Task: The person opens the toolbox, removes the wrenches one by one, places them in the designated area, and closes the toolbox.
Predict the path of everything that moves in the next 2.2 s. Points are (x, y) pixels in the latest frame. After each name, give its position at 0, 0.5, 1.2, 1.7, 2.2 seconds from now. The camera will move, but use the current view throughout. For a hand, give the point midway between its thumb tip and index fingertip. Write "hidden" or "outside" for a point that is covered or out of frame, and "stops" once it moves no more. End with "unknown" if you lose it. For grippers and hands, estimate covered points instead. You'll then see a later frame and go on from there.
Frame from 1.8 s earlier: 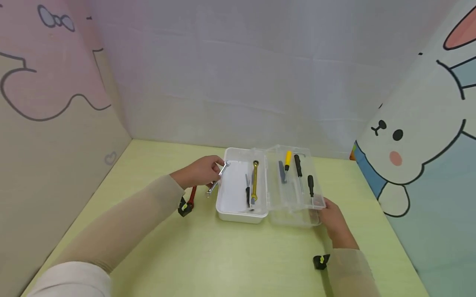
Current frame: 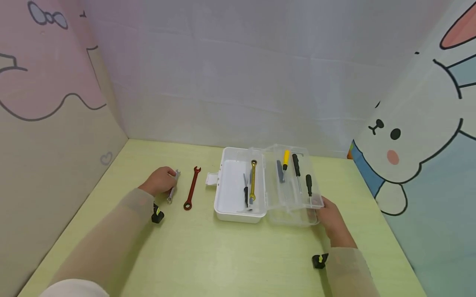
left hand: (173, 179) (174, 180) (174, 182) (174, 176) (192, 168)

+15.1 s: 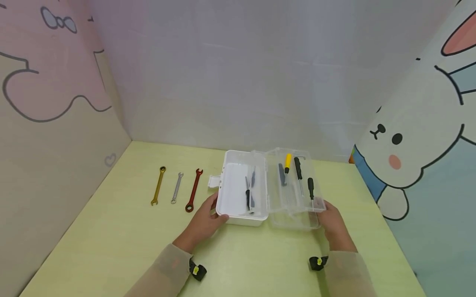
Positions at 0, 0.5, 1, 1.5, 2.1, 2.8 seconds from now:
right hand: (313, 200) (318, 193) (318, 190) (319, 192) (317, 189) (313, 182)

